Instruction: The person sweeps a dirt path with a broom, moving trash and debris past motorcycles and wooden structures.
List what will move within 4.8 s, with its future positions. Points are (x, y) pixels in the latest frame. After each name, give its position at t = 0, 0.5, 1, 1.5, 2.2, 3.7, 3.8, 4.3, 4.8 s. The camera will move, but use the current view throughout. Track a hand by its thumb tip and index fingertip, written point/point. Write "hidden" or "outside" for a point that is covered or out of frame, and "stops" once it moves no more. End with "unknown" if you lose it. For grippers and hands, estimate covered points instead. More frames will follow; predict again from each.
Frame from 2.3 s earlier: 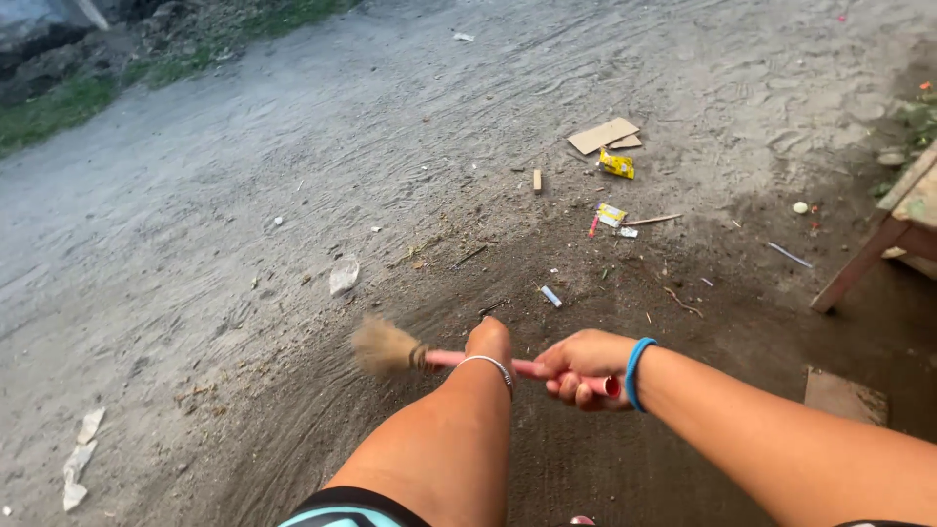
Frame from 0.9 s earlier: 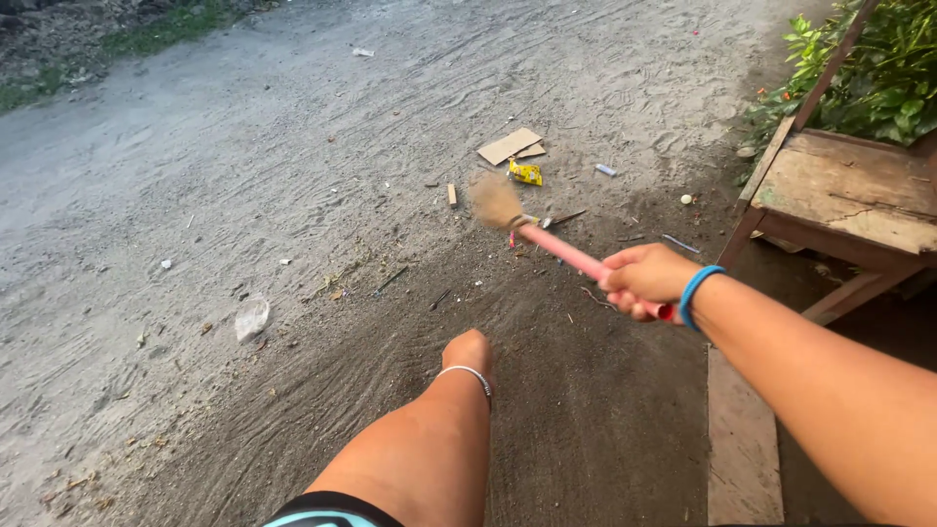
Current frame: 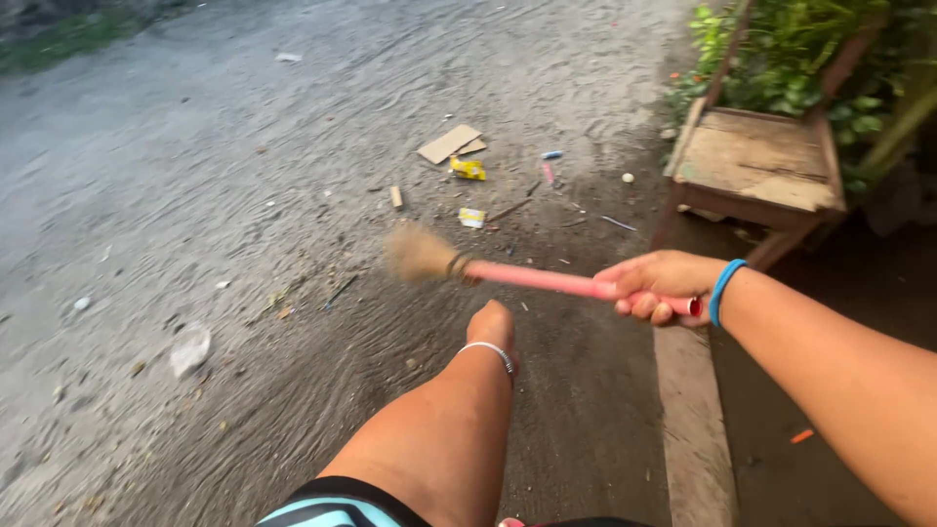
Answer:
pink-handled broom: (505, 274) (561, 300) (623, 351) (559, 211) outside outside outside outside outside
left hand: (522, 309)/(515, 324) (568, 303)/(559, 322) (535, 329)/(543, 335) (485, 307)/(486, 320) outside outside outside outside outside
right hand: (616, 291)/(594, 285) (640, 350)/(627, 333) (769, 352)/(745, 345) (615, 263)/(611, 250) outside outside outside outside outside

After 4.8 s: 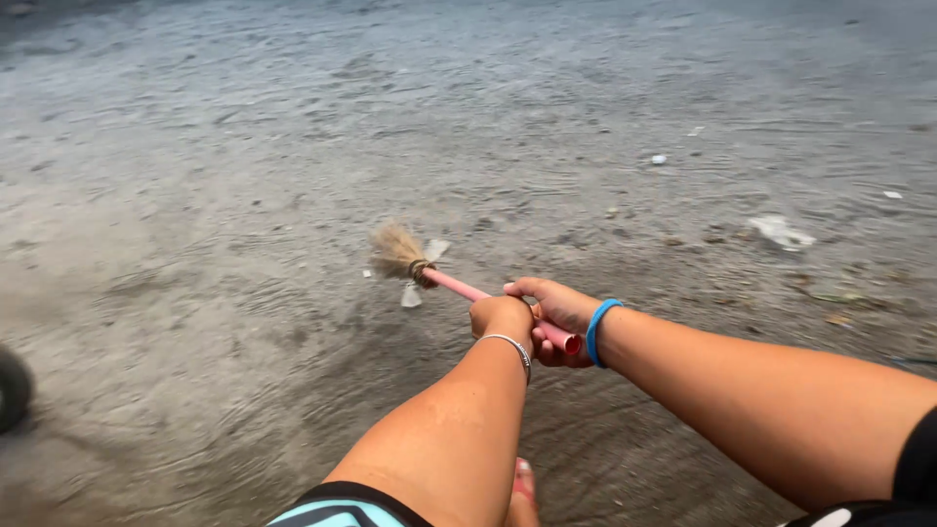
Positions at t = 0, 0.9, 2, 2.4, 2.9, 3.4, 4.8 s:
pink-handled broom: (457, 287) (501, 238) (830, 203) (856, 182) outside outside outside
crumpled white plastic strip: (423, 272) (436, 203) (834, 166) (818, 192) stops
left hand: (512, 298)/(511, 306) (472, 229)/(477, 242) (668, 229)/(665, 247) (769, 210)/(760, 229) (919, 203)/(898, 222) outside outside
right hand: (506, 288)/(523, 325) (551, 241)/(548, 248) (850, 228)/(849, 237) (900, 225)/(893, 232) outside outside outside

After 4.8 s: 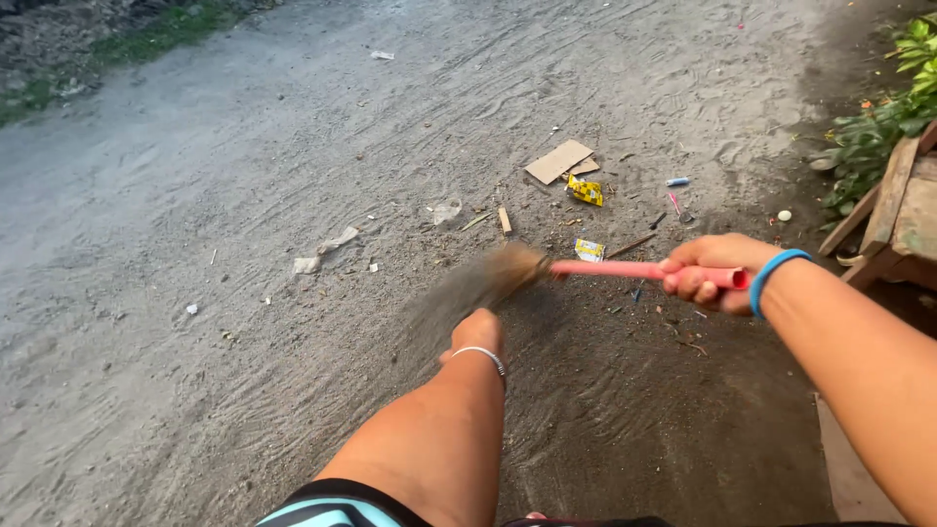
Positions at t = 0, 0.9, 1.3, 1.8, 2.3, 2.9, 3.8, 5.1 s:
pink-handled broom: (586, 268) (454, 384) (465, 265) (263, 278) (60, 336) (240, 221) (470, 160) (350, 148)
crumpled white plastic strip: (325, 250) (325, 250) (325, 250) (325, 250) (325, 250) (202, 194) (392, 188) (392, 188)
clear plastic scrap: (445, 211) (445, 211) (445, 211) (445, 211) (445, 211) (445, 211) (415, 130) (532, 126)
left hand: (458, 313)/(447, 335) (378, 356)/(359, 387) (392, 315)/(380, 343) (347, 256)/(367, 279) (125, 334)/(160, 345) (152, 295)/(175, 306) (335, 209)/(343, 222) (291, 188)/(298, 203)
right hand: (666, 264)/(665, 273) (533, 341)/(517, 349) (510, 281)/(511, 287) (341, 297)/(345, 299) (75, 356)/(74, 355) (246, 236)/(239, 223) (481, 176)/(486, 180) (372, 164)/(378, 164)

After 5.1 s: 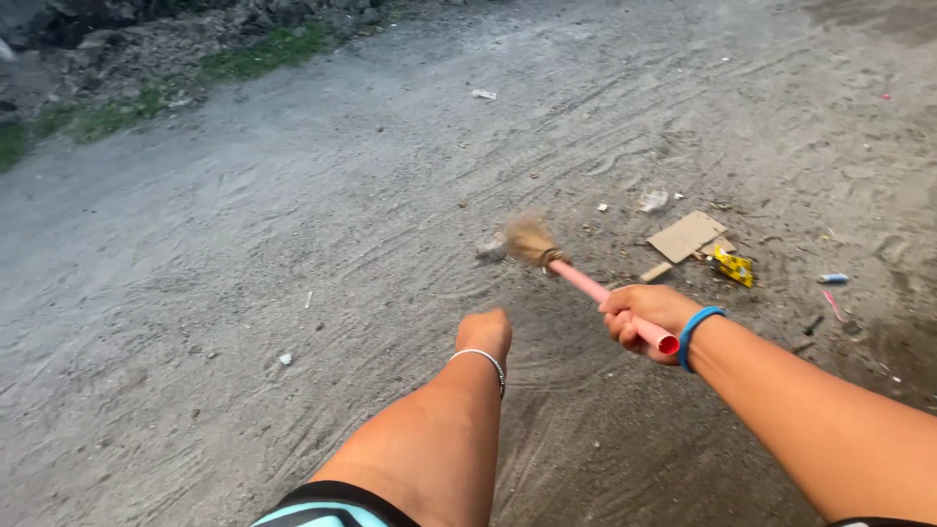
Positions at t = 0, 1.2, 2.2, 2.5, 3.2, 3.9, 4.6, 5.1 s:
pink-handled broom: (575, 277) (205, 282) (323, 189) (393, 187) (475, 192) (547, 128) (719, 106) (672, 178)
left hand: (497, 317)/(492, 327) (176, 318)/(178, 337) (299, 213)/(304, 218) (380, 205)/(382, 218) (529, 190)/(544, 194) (602, 136)/(613, 145) (757, 129)/(771, 131) (704, 194)/(715, 195)
right hand: (608, 303)/(612, 302) (207, 312)/(216, 309) (334, 217)/(337, 214) (411, 197)/(412, 202) (522, 184)/(523, 184) (606, 133)/(597, 139) (748, 127)/(737, 134) (703, 184)/(704, 189)

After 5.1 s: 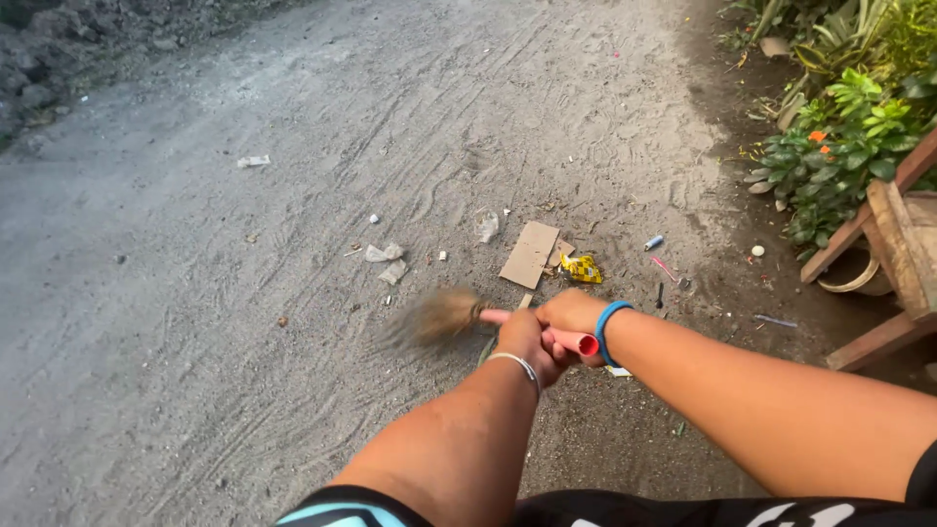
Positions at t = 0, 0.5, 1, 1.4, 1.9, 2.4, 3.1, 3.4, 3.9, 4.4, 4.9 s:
pink-handled broom: (493, 316) (354, 241) (363, 265) (284, 189) (251, 265) (234, 173) (362, 130) (277, 110) (182, 184) (127, 110) (164, 141)
left hand: (536, 314)/(548, 314) (414, 267)/(422, 263) (394, 264)/(405, 268) (316, 211)/(330, 212) (292, 263)/(302, 262) (269, 188)/(281, 196) (365, 143)/(364, 152) (292, 126)/(295, 132) (228, 177)/(239, 176) (155, 131)/(164, 138) (192, 151)/(183, 157)
right hand: (532, 324)/(537, 333) (415, 277)/(401, 272) (394, 269)/(393, 275) (311, 212)/(302, 215) (281, 265)/(283, 272) (258, 186)/(253, 194) (357, 147)/(352, 154) (285, 132)/(283, 137) (210, 169)/(207, 172) (128, 132)/(126, 137) (166, 148)/(159, 155)

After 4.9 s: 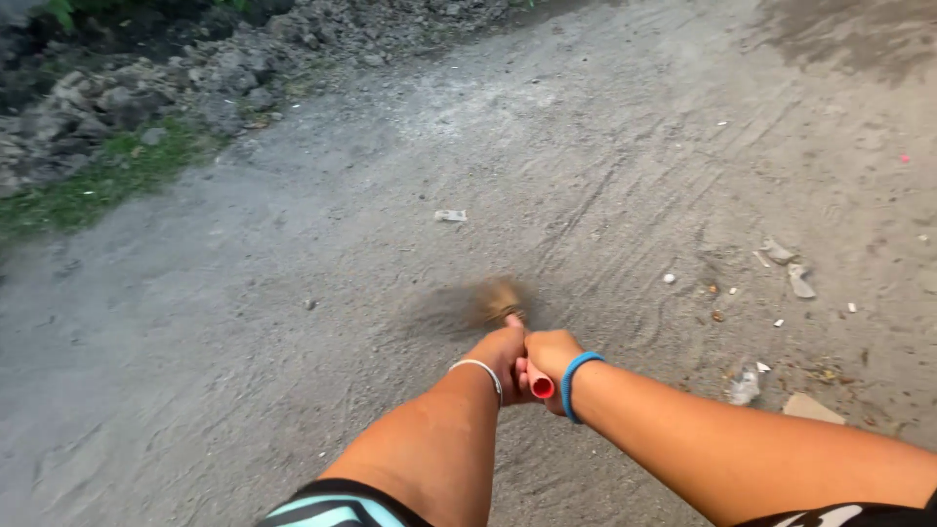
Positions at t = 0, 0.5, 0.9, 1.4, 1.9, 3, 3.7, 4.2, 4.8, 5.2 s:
pink-handled broom: (514, 322) (475, 226) (388, 209) (559, 146) (605, 171) (915, 343) outside outside outside outside
left hand: (538, 335)/(532, 348) (502, 241)/(513, 249) (404, 189)/(412, 208) (464, 149)/(460, 167) (556, 149)/(552, 161) outside outside outside outside outside
right hand: (523, 342)/(513, 351) (504, 241)/(500, 251) (425, 205)/(427, 213) (561, 147)/(551, 148) (640, 197)/(641, 201) outside outside outside outside outside

